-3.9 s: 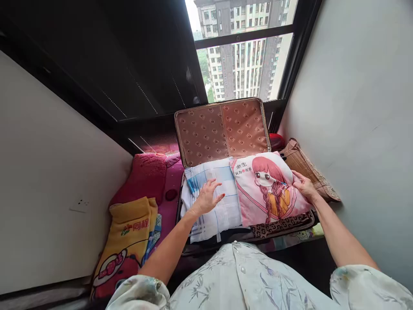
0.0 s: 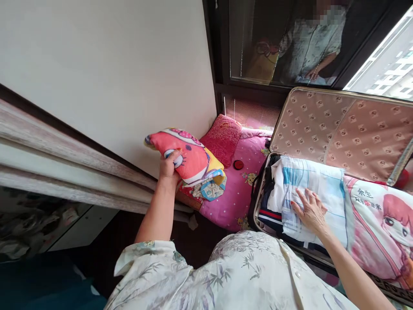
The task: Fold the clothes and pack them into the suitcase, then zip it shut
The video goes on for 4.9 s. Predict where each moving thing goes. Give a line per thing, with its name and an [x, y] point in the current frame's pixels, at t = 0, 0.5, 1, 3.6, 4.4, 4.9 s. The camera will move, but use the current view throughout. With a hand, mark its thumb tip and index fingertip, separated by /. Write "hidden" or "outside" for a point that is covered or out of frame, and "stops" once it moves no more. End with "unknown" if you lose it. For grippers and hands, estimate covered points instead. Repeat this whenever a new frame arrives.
yellow cartoon blanket: [187, 157] [288, 186] [388, 216] [315, 215] hidden hidden
black suitcase: [342, 181] [342, 181] [342, 181] [316, 153] [325, 185] [335, 220]

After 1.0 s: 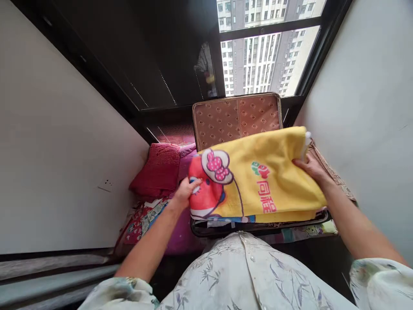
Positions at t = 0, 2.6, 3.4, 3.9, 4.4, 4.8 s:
yellow cartoon blanket: [255, 178] [247, 197] hidden hidden hidden hidden
black suitcase: [240, 129] [238, 144] [247, 168] [257, 196] stops
left hand: [204, 177]/[196, 175] [195, 135]/[195, 132] unknown

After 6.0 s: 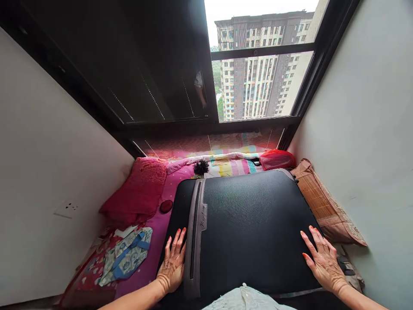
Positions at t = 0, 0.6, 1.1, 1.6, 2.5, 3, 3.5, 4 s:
left hand: [182, 255]/[192, 236] [184, 255]/[192, 235] [184, 254]/[192, 236] [183, 255]/[191, 235] [185, 251]/[192, 236] [196, 217]/[198, 206] [233, 226]/[229, 206] [234, 227]/[230, 206]
right hand: [305, 252]/[303, 234] [306, 251]/[304, 234] [306, 251]/[304, 233] [306, 251]/[304, 234] [305, 248]/[304, 234] [298, 227]/[295, 213] [244, 224]/[241, 207] [244, 220]/[243, 206]

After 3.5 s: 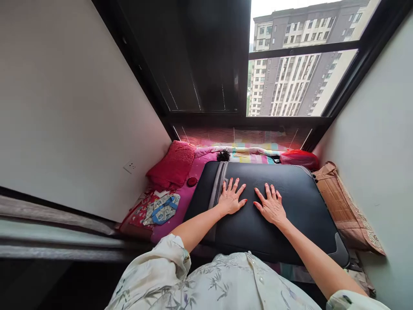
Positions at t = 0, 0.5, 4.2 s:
right hand: [256, 203]/[255, 189] [256, 199]/[256, 189] [240, 195]/[243, 185]

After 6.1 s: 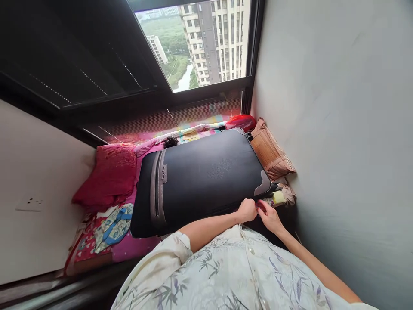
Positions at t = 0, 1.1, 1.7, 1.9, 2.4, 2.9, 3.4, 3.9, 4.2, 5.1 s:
left hand: [254, 209]/[253, 209] [207, 175]/[207, 167] unknown
right hand: [259, 208]/[257, 201] [271, 196]/[269, 200] [261, 159]/[261, 160] [258, 152]/[257, 153] [259, 151]/[255, 154] [262, 157]/[259, 160] [268, 171]/[267, 173] [278, 180]/[273, 184] [281, 190]/[275, 192] [230, 218]/[230, 221]

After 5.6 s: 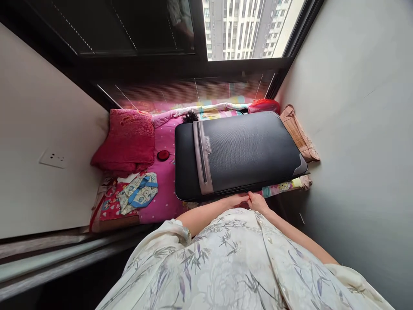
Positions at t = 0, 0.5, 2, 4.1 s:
left hand: [252, 198]/[251, 201] [250, 190]/[252, 197] [170, 186]/[175, 184] [190, 118]/[192, 117]
right hand: [247, 199]/[246, 200] [257, 192]/[253, 193] [242, 180]/[239, 167] [242, 179]/[235, 167]

